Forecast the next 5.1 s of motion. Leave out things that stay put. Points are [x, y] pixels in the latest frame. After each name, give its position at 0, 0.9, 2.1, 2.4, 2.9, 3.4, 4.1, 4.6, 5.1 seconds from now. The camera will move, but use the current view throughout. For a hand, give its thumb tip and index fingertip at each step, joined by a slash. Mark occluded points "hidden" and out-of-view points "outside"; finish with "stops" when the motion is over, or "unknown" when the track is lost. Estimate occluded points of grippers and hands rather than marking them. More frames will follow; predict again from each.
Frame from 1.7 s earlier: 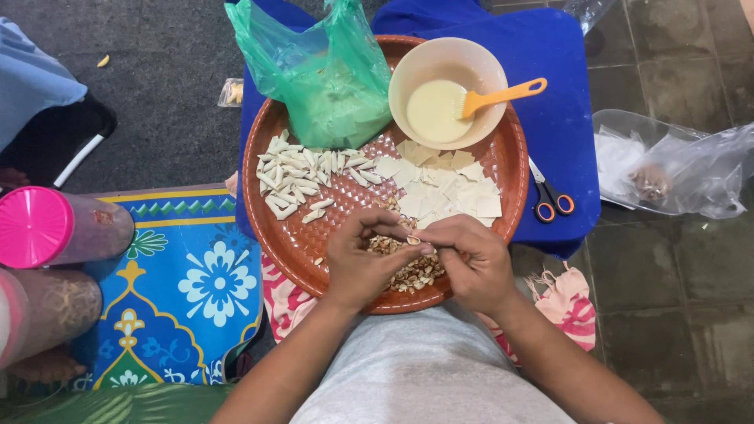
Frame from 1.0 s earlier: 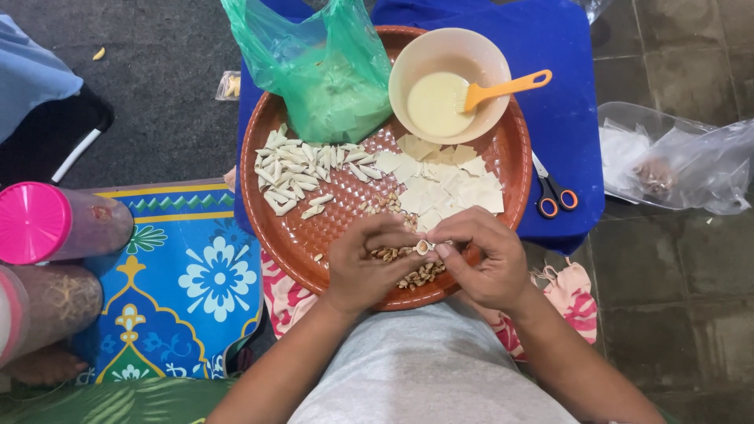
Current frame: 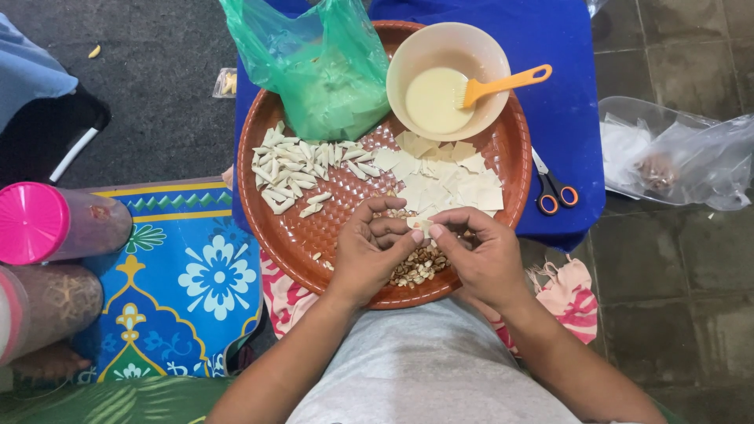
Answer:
right hand: [436, 231]/[433, 222] [431, 230]/[425, 224] [426, 231]/[429, 226] [429, 229]/[429, 218] [432, 228]/[426, 222] [432, 232]/[428, 225] [422, 241]/[423, 214] stops

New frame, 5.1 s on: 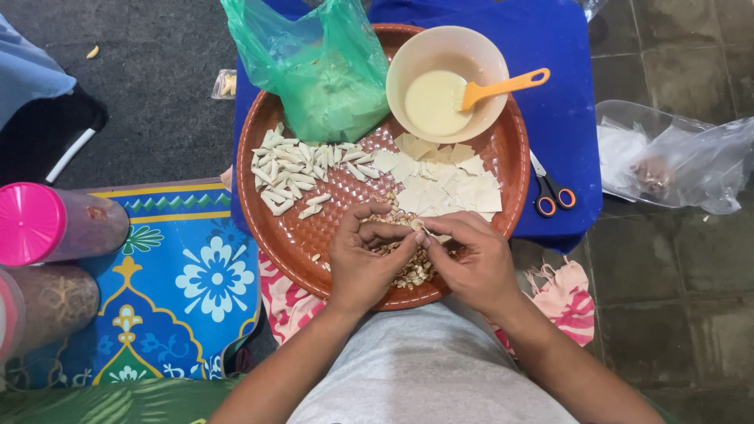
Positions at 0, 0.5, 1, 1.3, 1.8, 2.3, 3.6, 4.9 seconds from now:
small rolled pastry wrapper: [419, 227] [420, 232] [420, 233] [425, 236] [426, 231] [421, 226] [289, 240] [289, 240]
left hand: [422, 239]/[388, 210] [424, 239]/[390, 214] [418, 237]/[384, 210] [418, 235]/[389, 210] [423, 241]/[400, 216] [424, 236]/[400, 217] [258, 264]/[230, 280] [379, 248]/[383, 226]
right hand: [423, 239]/[418, 223] [429, 242]/[414, 224] [429, 244]/[418, 221] [421, 239]/[416, 222] [432, 234]/[426, 224] [436, 238]/[420, 223] [363, 265]/[352, 231] [418, 261]/[418, 251]

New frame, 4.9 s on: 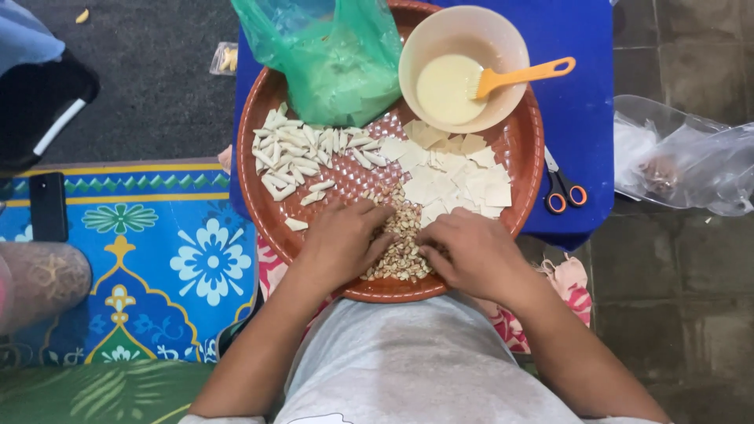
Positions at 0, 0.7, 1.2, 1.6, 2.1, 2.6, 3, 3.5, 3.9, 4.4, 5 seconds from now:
left hand: [387, 238]/[392, 215] [388, 231]/[386, 224] [395, 234]/[396, 224] [415, 229]/[423, 217] [402, 199]/[419, 204] [315, 172]/[328, 192] [342, 187]/[343, 188] [361, 203]/[366, 188] [364, 202]/[365, 194] [373, 206]/[368, 205] [402, 224]/[422, 210]
right hand: [427, 252]/[428, 242] [419, 236]/[420, 227] [430, 224]/[427, 216] [429, 227]/[427, 222] [446, 216]/[440, 216] [487, 180]/[484, 188] [492, 187]/[492, 197] [487, 196]/[487, 194] [488, 196]/[488, 195] [537, 188]/[535, 187] [413, 248]/[416, 245]

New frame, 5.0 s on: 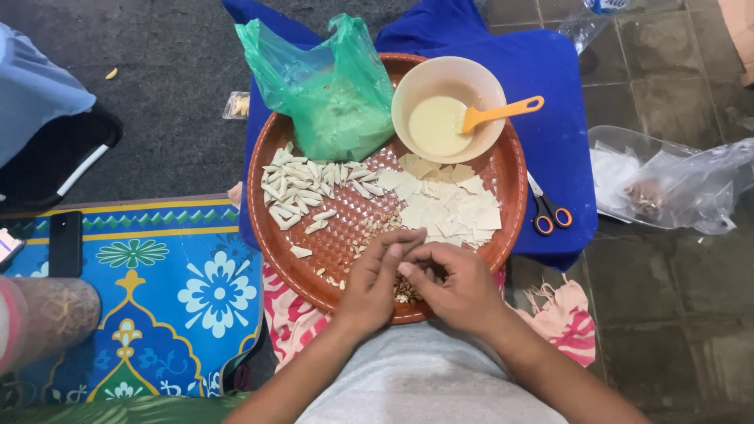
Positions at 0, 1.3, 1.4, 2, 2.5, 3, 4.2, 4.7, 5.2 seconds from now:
pale square pastry wrapper: hidden hidden hidden hidden hidden [452, 236] [437, 256] [431, 251] [469, 211]
left hand: [394, 247]/[412, 234] [390, 268]/[394, 272] [386, 266]/[390, 273] [341, 228]/[353, 267] [360, 239]/[365, 277] [405, 253]/[397, 253] [426, 267]/[382, 288] [418, 257]/[377, 275] [418, 261]/[380, 276]
right hand: [404, 270]/[407, 267] [473, 221]/[476, 234] [474, 215]/[479, 219] [482, 217]/[469, 205] [478, 225]/[473, 201] [464, 232]/[464, 216] [452, 245]/[447, 250] [431, 252]/[437, 245] [476, 219]/[481, 210]

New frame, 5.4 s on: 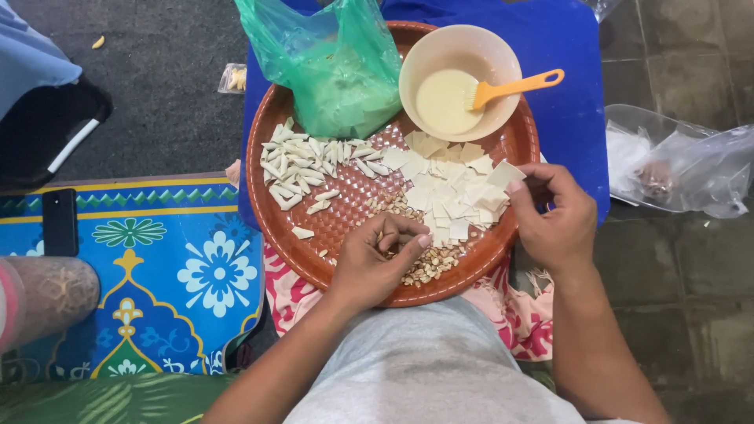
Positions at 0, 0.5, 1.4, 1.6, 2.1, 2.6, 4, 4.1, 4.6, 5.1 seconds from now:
pale square pastry wrapper: [505, 175] [485, 164] [481, 165] [481, 165] hidden hidden hidden hidden hidden hidden
green plastic bag: [331, 73] [331, 73] [331, 73] [331, 73] [331, 73] [331, 73] [320, 84] [319, 82] [319, 90] [319, 90]
left hand: [424, 240]/[387, 255] [419, 239]/[383, 252] [423, 242]/[387, 255] [423, 241]/[386, 253] [416, 243]/[382, 254] [323, 113]/[304, 87] [329, 131]/[310, 135] [327, 128]/[308, 134] [323, 97]/[302, 108] [330, 91]/[293, 95]
right hand: [516, 184]/[521, 175] [491, 177]/[489, 159] [496, 173]/[483, 154] [496, 173]/[485, 157] [458, 205]/[452, 161] [410, 148]/[390, 130] [365, 107]/[368, 99] [368, 103]/[369, 95] [344, 90]/[344, 84] [349, 83]/[349, 73]

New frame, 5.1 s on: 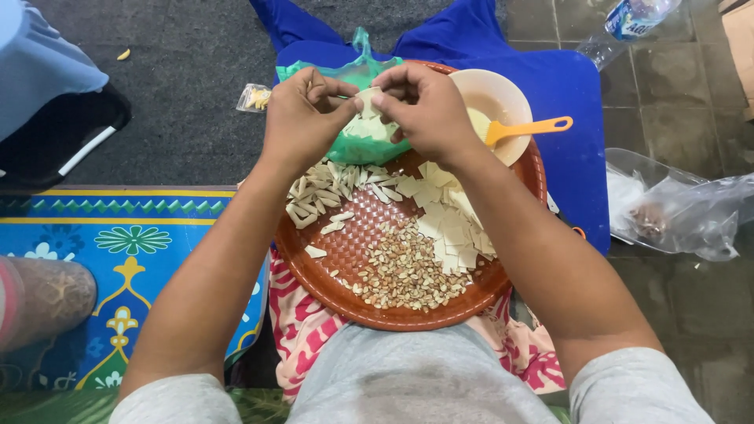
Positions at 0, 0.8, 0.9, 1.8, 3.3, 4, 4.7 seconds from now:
pale square pastry wrapper: [369, 101] [433, 215] [434, 217] [418, 251] [416, 252] [421, 240] [425, 248]
left hand: [355, 106]/[322, 107] [404, 222]/[421, 217] [409, 233]/[425, 221] [411, 258]/[420, 244] [416, 255]/[412, 247] [415, 253]/[412, 241] [419, 256]/[419, 247]
right hand: [375, 100]/[375, 91] [449, 215]/[451, 200] [445, 223]/[448, 208] [425, 255]/[424, 243] [426, 257]/[418, 243] [424, 257]/[428, 250] [427, 255]/[429, 241]

